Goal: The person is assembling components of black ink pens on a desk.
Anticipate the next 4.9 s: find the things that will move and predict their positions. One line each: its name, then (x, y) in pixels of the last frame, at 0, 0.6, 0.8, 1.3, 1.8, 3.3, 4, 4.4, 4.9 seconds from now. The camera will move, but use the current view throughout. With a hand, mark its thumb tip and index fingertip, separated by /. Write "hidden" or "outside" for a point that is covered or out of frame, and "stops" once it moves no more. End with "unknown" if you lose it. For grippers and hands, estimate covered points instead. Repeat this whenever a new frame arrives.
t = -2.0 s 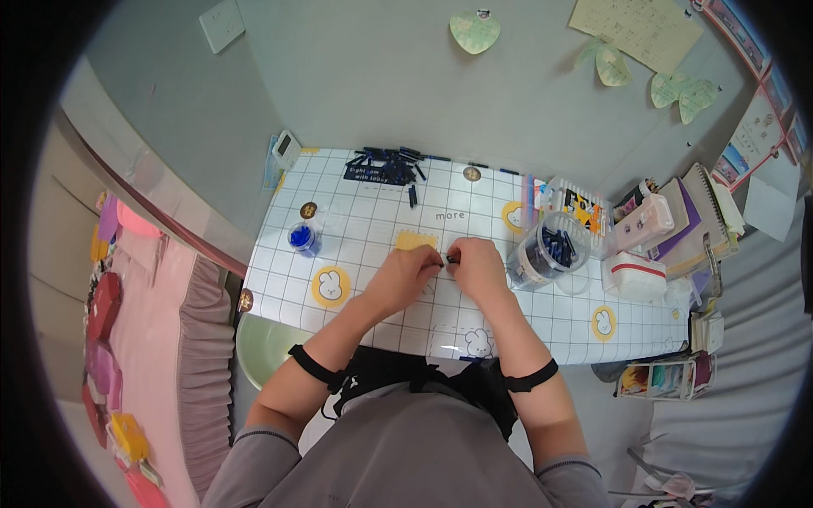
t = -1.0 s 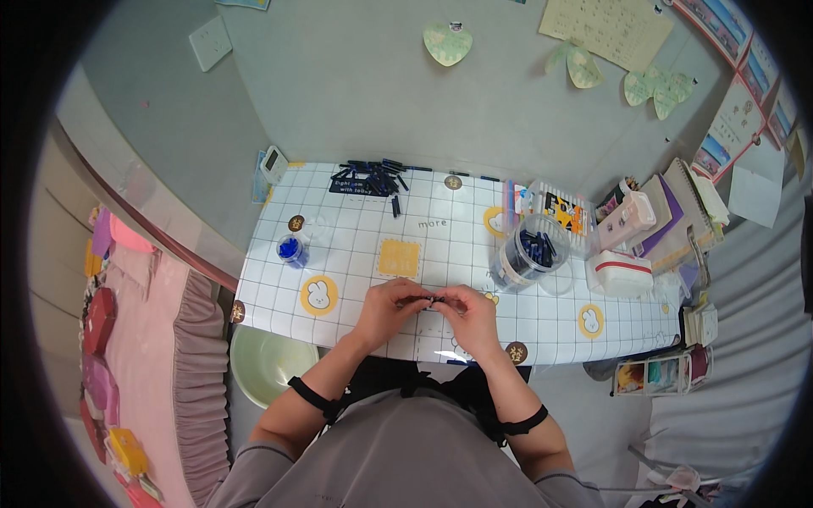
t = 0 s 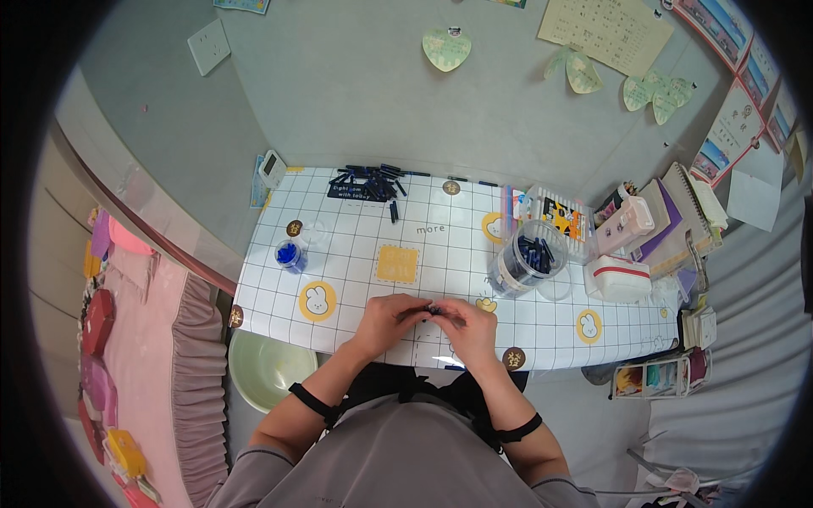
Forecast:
dark blue ink cartridge: (418, 309) (421, 318) (429, 316) (521, 269) (529, 250) hidden hidden hidden hidden
dark blue ink cartridge: (440, 311) (445, 324) (451, 322) (533, 279) (550, 255) hidden hidden hidden hidden
pile of dark blue ink cartridges: (370, 182) (370, 182) (370, 182) (370, 182) (370, 182) (378, 184) (383, 182) (384, 183) (395, 188)
left hand: (425, 313)/(427, 299) (428, 323)/(428, 313) (436, 322)/(437, 312) (520, 276)/(530, 259) (530, 253)/(538, 239) (383, 186)/(356, 166) (388, 187)/(370, 168) (386, 187)/(368, 171) (391, 188)/(381, 171)
right hand: (432, 314)/(439, 299) (433, 324)/(439, 312) (441, 322)/(446, 311) (528, 282)/(535, 264) (548, 252)/(553, 240) (443, 188)/(481, 182) (422, 194)/(439, 177) (418, 194)/(430, 179) (414, 198)/(420, 178)

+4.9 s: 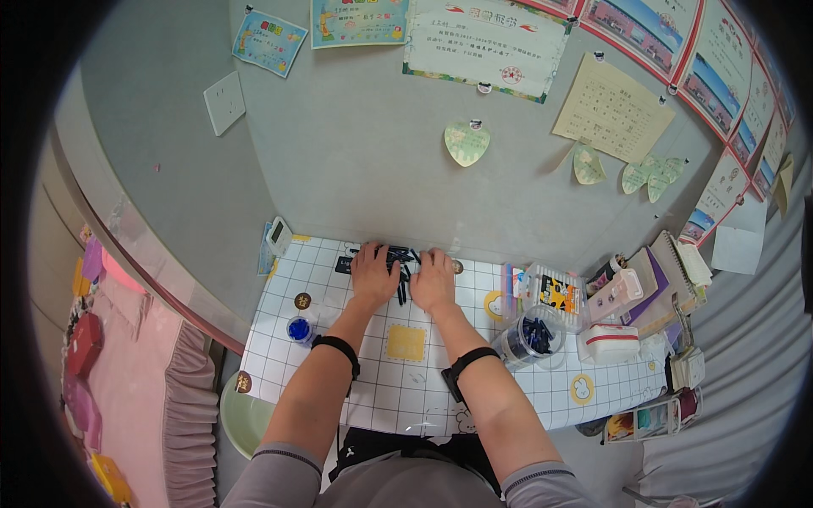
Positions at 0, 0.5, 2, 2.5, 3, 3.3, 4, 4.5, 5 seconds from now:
pile of dark blue ink cartridges: (399, 262) (396, 275) (398, 295) (400, 310) (430, 324) (435, 335) stops
left hand: (395, 261)/(384, 243) (380, 260)/(372, 243) (389, 279)/(387, 270) (388, 287)/(392, 281) (425, 324)/(423, 307) (424, 338)/(418, 310) (415, 364)/(418, 350) (415, 362)/(418, 349) (408, 368)/(408, 360)
right hand: (416, 271)/(422, 252) (411, 267)/(413, 247) (399, 276)/(402, 265) (387, 327)/(400, 285) (417, 349)/(427, 308) (427, 356)/(445, 312) (454, 368)/(458, 348) (433, 367)/(432, 356) (465, 373)/(463, 365)

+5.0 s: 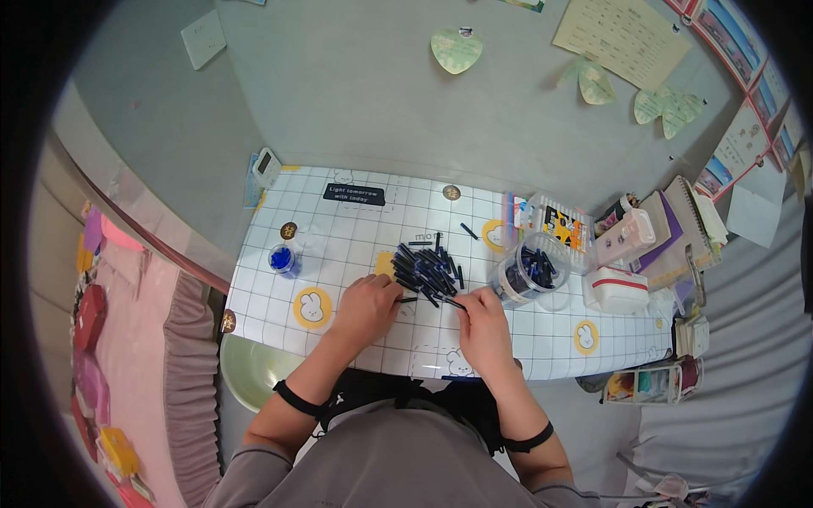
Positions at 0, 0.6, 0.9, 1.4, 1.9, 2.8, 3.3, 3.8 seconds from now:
dark blue ink cartridge: (406, 300) (403, 298) (414, 303) (415, 317) (424, 312) (440, 303) (412, 321) (411, 326)
dark blue ink cartridge: (455, 304) (454, 306) (434, 307) (423, 320) (457, 306) (461, 312) (434, 324) (430, 328)
left hand: (399, 302)/(398, 293) (401, 302)/(402, 295) (406, 303)/(405, 298) (414, 320)/(419, 312) (418, 305)/(423, 298) (438, 308)/(444, 299) (420, 328)/(421, 316) (419, 330)/(419, 319)
right hand: (459, 309)/(457, 299) (452, 309)/(455, 300) (431, 313)/(436, 303) (422, 329)/(425, 321) (452, 305)/(453, 298) (468, 316)/(468, 310) (431, 325)/(435, 316) (426, 329)/(429, 318)

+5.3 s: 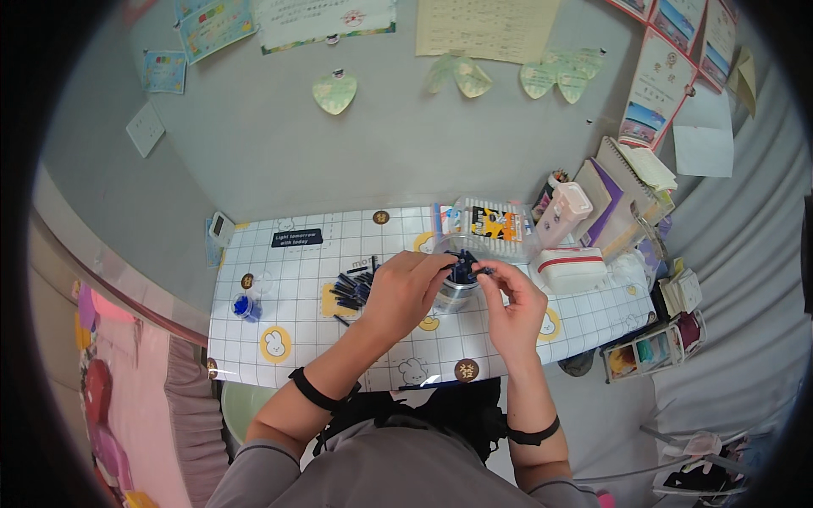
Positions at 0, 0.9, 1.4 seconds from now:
left hand: (445, 271)/(450, 257) (337, 266)/(339, 249) (340, 327)/(345, 309)
right hand: (481, 275)/(483, 260) (440, 279)/(443, 262) (372, 327)/(370, 309)

